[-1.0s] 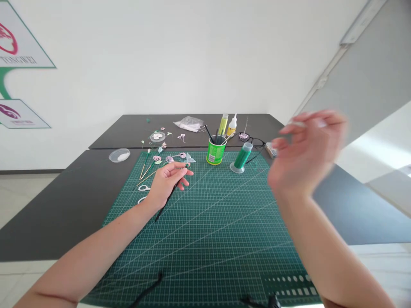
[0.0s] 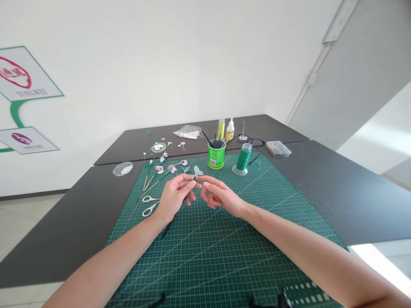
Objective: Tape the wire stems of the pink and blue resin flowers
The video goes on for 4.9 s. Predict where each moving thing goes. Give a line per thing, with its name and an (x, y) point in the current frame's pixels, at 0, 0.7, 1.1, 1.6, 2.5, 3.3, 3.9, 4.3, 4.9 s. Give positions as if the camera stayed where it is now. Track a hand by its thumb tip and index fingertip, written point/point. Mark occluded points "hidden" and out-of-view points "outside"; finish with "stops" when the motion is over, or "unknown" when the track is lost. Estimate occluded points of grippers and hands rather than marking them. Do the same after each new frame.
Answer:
black stick with pale blue resin flower: (195, 176) (201, 188) (211, 202) (214, 205) (203, 185) (195, 176) (196, 182) (202, 193) (208, 197)
left hand: (199, 181)/(196, 180) (204, 193)/(202, 193) (211, 207)/(211, 208) (212, 210)/(207, 210) (204, 189)/(199, 191) (198, 181)/(195, 179) (196, 187)/(196, 185) (199, 196)/(203, 200) (203, 200)/(209, 201)
right hand: (200, 184)/(192, 182) (201, 189)/(203, 197) (206, 181)/(203, 186) (205, 179)/(202, 184) (202, 183)/(201, 189) (202, 186)/(202, 194) (200, 192)/(203, 198) (205, 188)/(207, 193) (208, 180)/(202, 183)

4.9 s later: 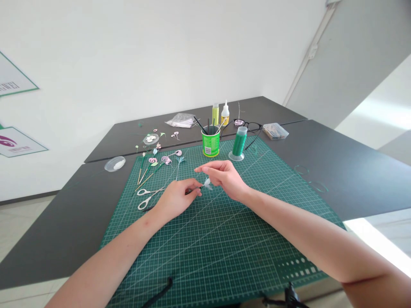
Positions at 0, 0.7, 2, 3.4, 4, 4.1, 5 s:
black stick with pale blue resin flower: (202, 186) (206, 189) (193, 168) (190, 168) (204, 181) stops
left hand: (198, 190)/(204, 190) (203, 192)/(205, 195) (193, 174)/(192, 173) (194, 172)/(190, 172) (206, 188)/(198, 188) stops
right hand: (200, 168)/(195, 172) (202, 166)/(197, 169) (203, 167)/(201, 173) (197, 172)/(197, 178) (196, 174)/(198, 179) (196, 175)/(198, 179) (197, 170)/(201, 178)

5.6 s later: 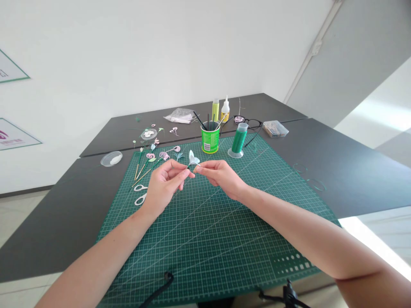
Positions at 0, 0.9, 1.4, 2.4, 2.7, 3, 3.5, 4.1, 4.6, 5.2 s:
black stick with pale blue resin flower: (190, 164) (203, 185) (208, 189) (196, 171) (186, 164) (186, 164) (194, 174) (202, 181) (203, 182) (200, 176)
left hand: (191, 171)/(184, 173) (198, 188)/(199, 192) (204, 193)/(205, 196) (190, 174)/(193, 175) (183, 168)/(184, 167) (182, 168)/(184, 167) (189, 176)/(192, 178) (195, 183)/(198, 185) (196, 185)/(198, 186) (196, 181)/(198, 178)
right hand: (193, 169)/(194, 174) (197, 167)/(194, 169) (198, 162)/(196, 164) (194, 176)/(196, 178) (195, 182)/(195, 184) (200, 181)/(199, 184) (200, 177)/(199, 177) (198, 166)/(194, 168) (198, 167)/(195, 170) (200, 167)/(198, 172)

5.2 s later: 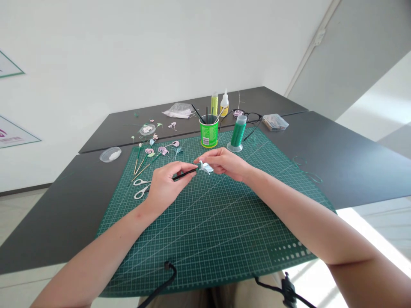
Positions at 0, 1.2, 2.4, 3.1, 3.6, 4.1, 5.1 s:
black stick with pale blue resin flower: (198, 169) (187, 160) (192, 169) (201, 180) (203, 180) (200, 174) (199, 170)
left hand: (194, 173)/(196, 170) (197, 166)/(185, 162) (198, 174)/(191, 172) (202, 185)/(198, 185) (202, 184)/(198, 187) (197, 178)/(196, 179) (200, 175)/(196, 175)
right hand: (198, 160)/(196, 164) (191, 163)/(188, 165) (196, 163)/(193, 167) (194, 166)/(191, 169) (194, 162)/(192, 165) (194, 165)/(195, 166) (195, 174)/(202, 175)

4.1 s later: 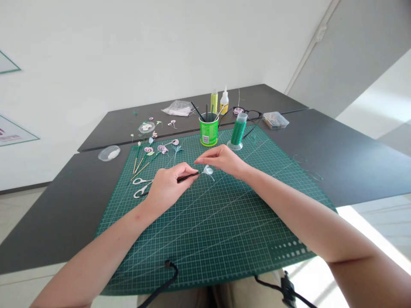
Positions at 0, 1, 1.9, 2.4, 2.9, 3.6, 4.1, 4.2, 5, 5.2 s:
black stick with pale blue resin flower: (200, 173) (199, 168) (200, 170) (191, 159) (191, 161) stops
left hand: (197, 176)/(196, 178) (200, 174)/(196, 174) (199, 174)/(197, 174) (191, 166)/(188, 165) (192, 166)/(189, 167) stops
right hand: (194, 163)/(195, 165) (195, 173)/(202, 174) (195, 173)/(198, 174) (194, 169)/(194, 175) (195, 172)/(193, 177) (194, 174)/(193, 178) (193, 175)/(191, 178) (193, 175)/(191, 178) stops

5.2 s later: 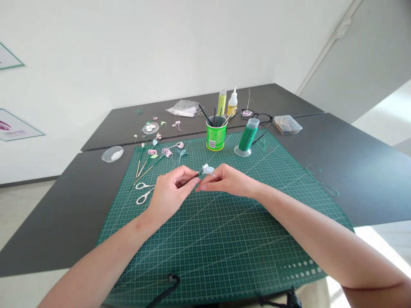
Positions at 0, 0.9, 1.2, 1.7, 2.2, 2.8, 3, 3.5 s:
black stick with pale blue resin flower: (200, 174) (197, 170) (197, 171) (195, 169) (209, 191) (213, 190) (210, 186) (203, 179)
left hand: (200, 180)/(198, 179) (198, 176)/(194, 176) (199, 176)/(194, 177) (195, 175)/(192, 174) (204, 194)/(207, 196) (205, 191)/(206, 194) (202, 187)/(205, 189) (199, 182)/(201, 182)
right hand: (198, 190)/(195, 192) (202, 192)/(199, 195) (208, 191)/(207, 196) (212, 197)/(211, 202) (207, 174)/(203, 175) (204, 166)/(201, 169) (205, 169)/(201, 173) (202, 177)/(202, 180)

